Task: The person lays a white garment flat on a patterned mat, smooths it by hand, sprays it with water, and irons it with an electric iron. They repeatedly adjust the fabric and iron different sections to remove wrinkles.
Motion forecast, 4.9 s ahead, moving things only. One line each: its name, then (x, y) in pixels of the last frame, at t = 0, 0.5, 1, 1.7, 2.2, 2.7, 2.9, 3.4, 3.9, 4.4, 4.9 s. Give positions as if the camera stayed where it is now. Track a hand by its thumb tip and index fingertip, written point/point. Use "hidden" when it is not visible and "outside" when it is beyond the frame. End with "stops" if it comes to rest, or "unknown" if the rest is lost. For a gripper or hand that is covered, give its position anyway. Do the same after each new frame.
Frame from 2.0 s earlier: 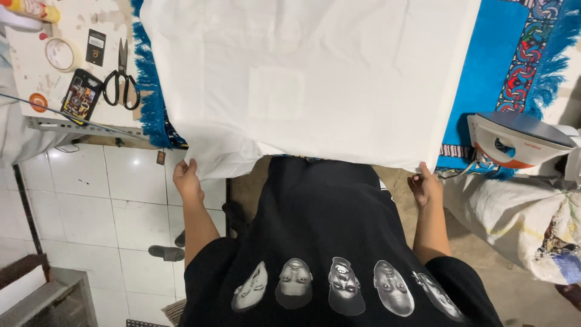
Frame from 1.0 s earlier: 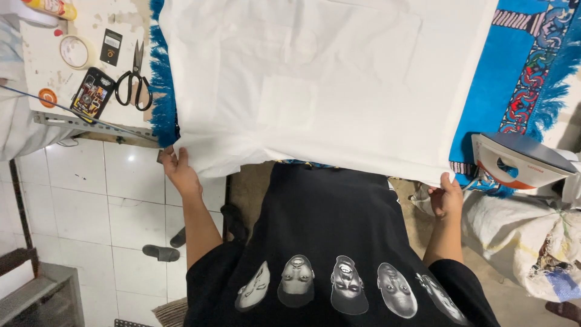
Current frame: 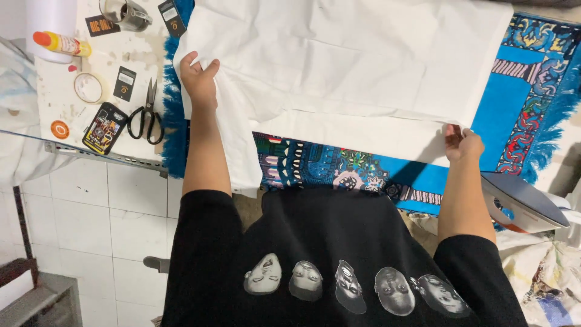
white long-sleeved garment: (336, 68) (338, 69) (344, 71) (340, 70) (334, 86) (328, 123) (332, 124) (346, 114) (350, 115) (339, 117) (338, 127)
left hand: (218, 60)/(196, 52) (250, 162)/(218, 154) (168, 29)/(201, 11) (201, 111)/(202, 118) (195, 111)/(198, 112) (195, 158)/(193, 156) (200, 165)/(195, 177) (202, 157)/(190, 151) (227, 111)/(227, 107) (243, 114)/(232, 105) (242, 152)/(225, 136)
right hand: (464, 132)/(462, 129) (461, 127)/(453, 127) (454, 124)/(457, 124) (438, 163)/(446, 169) (449, 160)/(446, 161) (437, 203)/(440, 203) (439, 205)/(440, 206) (427, 189)/(435, 176) (450, 158)/(448, 153) (440, 156)/(454, 147) (419, 186)/(444, 178)

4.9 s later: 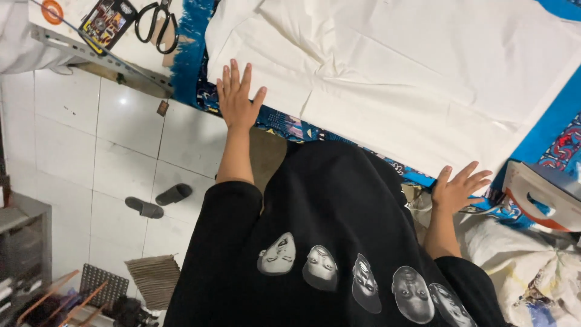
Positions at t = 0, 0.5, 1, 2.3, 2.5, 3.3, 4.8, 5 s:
white and orange electric iron: (543, 196) (543, 196) (543, 196) (438, 175) (415, 164) (315, 132) (231, 98) (232, 91)
left hand: (265, 87)/(249, 63) (353, 145)/(364, 127) (249, 93)/(246, 73) (209, 80)/(204, 80) (210, 79)/(202, 81) (209, 82)/(205, 85) (213, 123)/(215, 124) (204, 141)/(206, 143)
right hand: (450, 166)/(478, 163) (360, 146)/(372, 122) (458, 179)/(480, 171) (444, 182)/(456, 182) (413, 174)/(426, 168) (327, 136)/(332, 129) (248, 108)/(252, 92) (247, 102)/(253, 86)

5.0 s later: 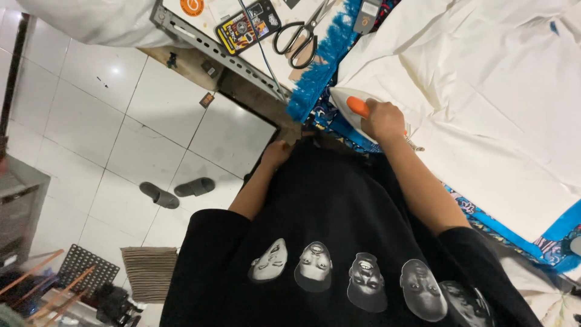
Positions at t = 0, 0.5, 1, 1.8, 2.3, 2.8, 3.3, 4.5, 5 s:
white and orange electric iron: (363, 111) (358, 119) (362, 105) (425, 145) (436, 158) (449, 157) (480, 182) (535, 224) (494, 200)
left hand: (295, 147)/(291, 147) (272, 157)/(269, 162) (269, 153)/(264, 156) (314, 116)/(316, 99) (355, 115)/(362, 89) (358, 116)/(364, 88) (400, 140)/(403, 113) (395, 136)/(397, 113) (395, 135)/(400, 115)
right hand: (361, 121)/(368, 106) (362, 128)/(365, 113) (364, 114)/(370, 101) (424, 151)/(435, 141) (436, 168)/(445, 161) (445, 167)/(449, 156) (479, 190)/(486, 189) (540, 228)/(547, 230) (484, 208)/(483, 206)

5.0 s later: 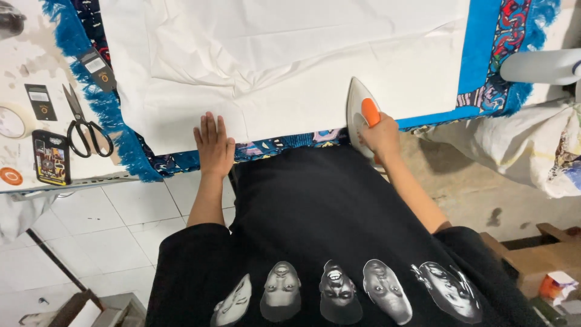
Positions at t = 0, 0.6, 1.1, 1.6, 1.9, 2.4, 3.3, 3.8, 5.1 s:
white and orange electric iron: (366, 116) (456, 95) (340, 123) (442, 77) (375, 104) (415, 92) (398, 107) (296, 133) (288, 127)
left hand: (232, 137)/(222, 116) (235, 137)/(222, 116) (235, 136)/(219, 116) (235, 137)/(218, 115) (235, 138)/(220, 115) (237, 138)/(222, 116) (229, 138)/(200, 122) (205, 142)/(175, 129) (180, 153)/(161, 137)
right hand: (364, 130)/(369, 123) (464, 97)/(469, 92) (338, 137)/(342, 127) (450, 83)/(454, 77) (377, 117)/(378, 108) (421, 99)/(427, 93) (405, 115)/(403, 111) (301, 146)/(301, 137) (290, 139)/(297, 128)

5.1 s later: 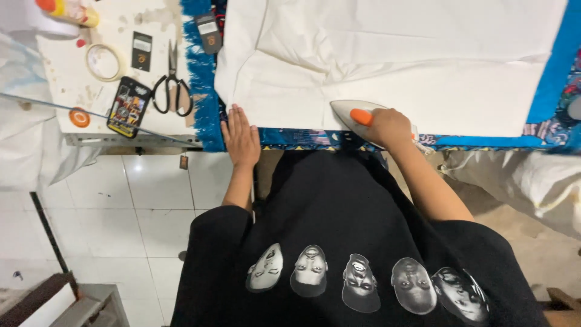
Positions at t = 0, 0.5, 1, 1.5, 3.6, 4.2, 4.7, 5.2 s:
white long-sleeved garment: (386, 56) (386, 56) (386, 56) (386, 56) (354, 10) (368, 34) (375, 40) (377, 48)
white and orange electric iron: (367, 120) (504, 115) (540, 142) outside hidden outside stops
left hand: (254, 126)/(241, 108) (252, 124)/(238, 104) (346, 128)/(332, 108) (358, 147)/(340, 125) (240, 91)/(220, 78) (243, 94)/(219, 80) (244, 99)/(218, 81) (242, 99)/(223, 78)
right hand: (367, 131)/(374, 123) (527, 119)/(535, 118) (578, 139)/(578, 140) outside outside outside (479, 92)/(487, 88) (472, 108)/(476, 108)

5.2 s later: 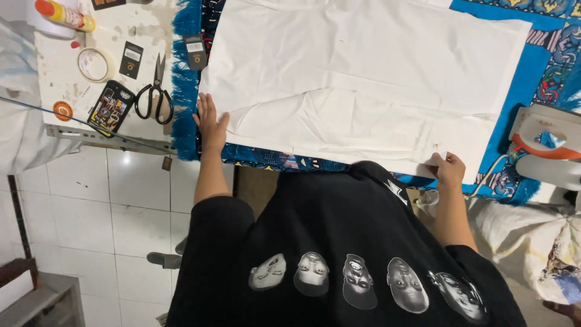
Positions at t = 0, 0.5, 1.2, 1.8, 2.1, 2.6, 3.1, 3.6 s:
left hand: (224, 113)/(208, 92) (248, 115)/(229, 96) (275, 115)/(260, 96) (222, 133)/(197, 147) (223, 130)/(217, 141) (213, 125)/(208, 127) (220, 134)/(212, 136) (299, 144)/(293, 124)
right hand: (438, 151)/(442, 151) (443, 150)/(463, 146) (403, 152)/(421, 130) (453, 179)/(469, 187) (464, 171)/(471, 180) (468, 168)/(480, 171) (463, 176)/(480, 182) (442, 166)/(462, 157)

